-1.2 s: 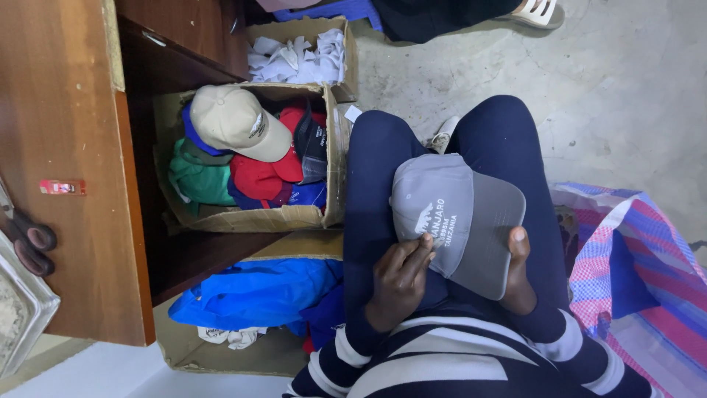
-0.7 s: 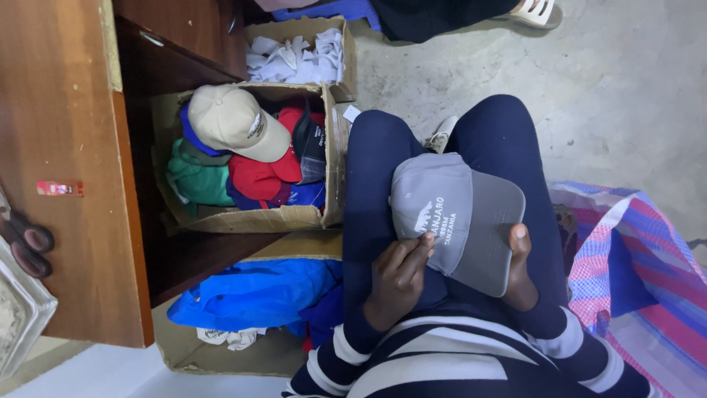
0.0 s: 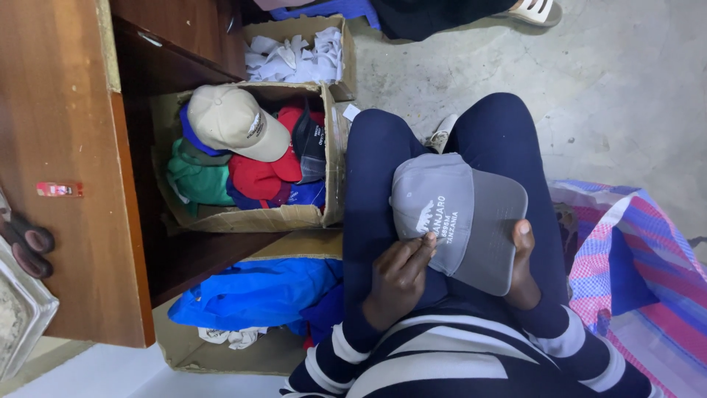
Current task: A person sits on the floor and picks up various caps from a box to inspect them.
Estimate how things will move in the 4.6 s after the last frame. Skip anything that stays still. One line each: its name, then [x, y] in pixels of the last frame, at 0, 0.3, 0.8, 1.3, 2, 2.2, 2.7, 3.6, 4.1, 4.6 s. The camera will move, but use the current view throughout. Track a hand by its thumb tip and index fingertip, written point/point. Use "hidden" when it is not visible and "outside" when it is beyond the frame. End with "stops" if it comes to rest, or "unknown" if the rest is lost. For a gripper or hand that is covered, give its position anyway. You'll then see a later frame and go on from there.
left hand: [435, 246]/[441, 233] [433, 250]/[434, 234] [438, 253]/[439, 236] [438, 253]/[441, 240] [433, 252]/[443, 245] [434, 254]/[443, 245] [437, 258]/[446, 246] stops
right hand: [530, 225]/[497, 224] [527, 225]/[495, 225] [526, 230]/[494, 227] [527, 235]/[494, 232] [525, 238]/[492, 234] [524, 239]/[491, 234] [522, 238]/[489, 232] [524, 240]/[490, 232] [519, 242]/[486, 234] [512, 247]/[467, 234]

